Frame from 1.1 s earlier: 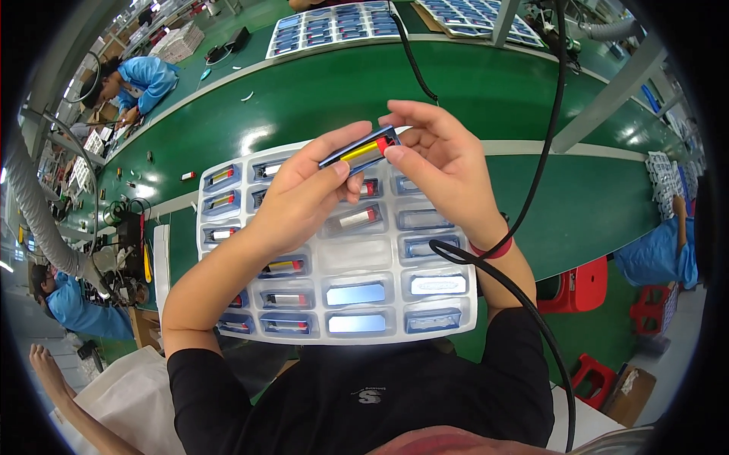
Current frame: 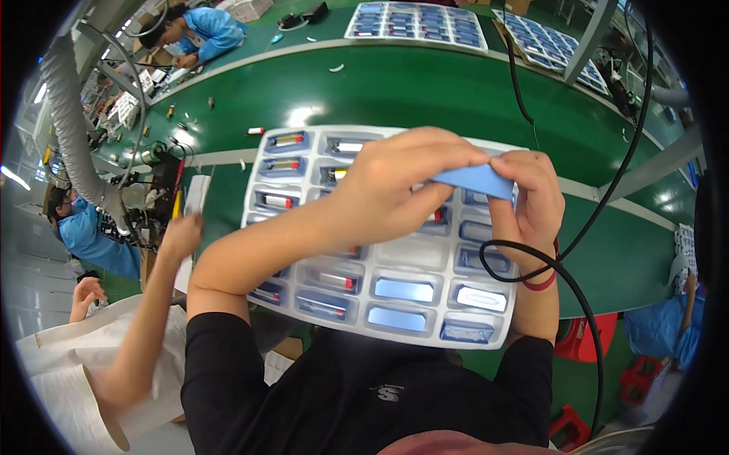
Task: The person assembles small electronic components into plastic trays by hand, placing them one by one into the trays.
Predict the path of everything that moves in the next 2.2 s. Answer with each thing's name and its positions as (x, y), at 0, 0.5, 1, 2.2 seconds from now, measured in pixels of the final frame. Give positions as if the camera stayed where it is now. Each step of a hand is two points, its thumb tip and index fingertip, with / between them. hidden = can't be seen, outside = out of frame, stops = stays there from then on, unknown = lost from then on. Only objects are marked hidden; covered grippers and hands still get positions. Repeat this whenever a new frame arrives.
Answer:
blue casing with yellow battery insert: (473, 180) (425, 236) (411, 250) (421, 247)
silver battery module with red cap: (256, 131) (256, 131) (257, 120) (504, 157)
left hand: (445, 183)/(479, 155) (308, 55)/(312, 49) (254, 126)/(253, 120) (396, 278)/(420, 264)
right hand: (489, 186)/(492, 161) (450, 236)/(451, 225) (438, 246)/(442, 237) (507, 157)/(505, 135)

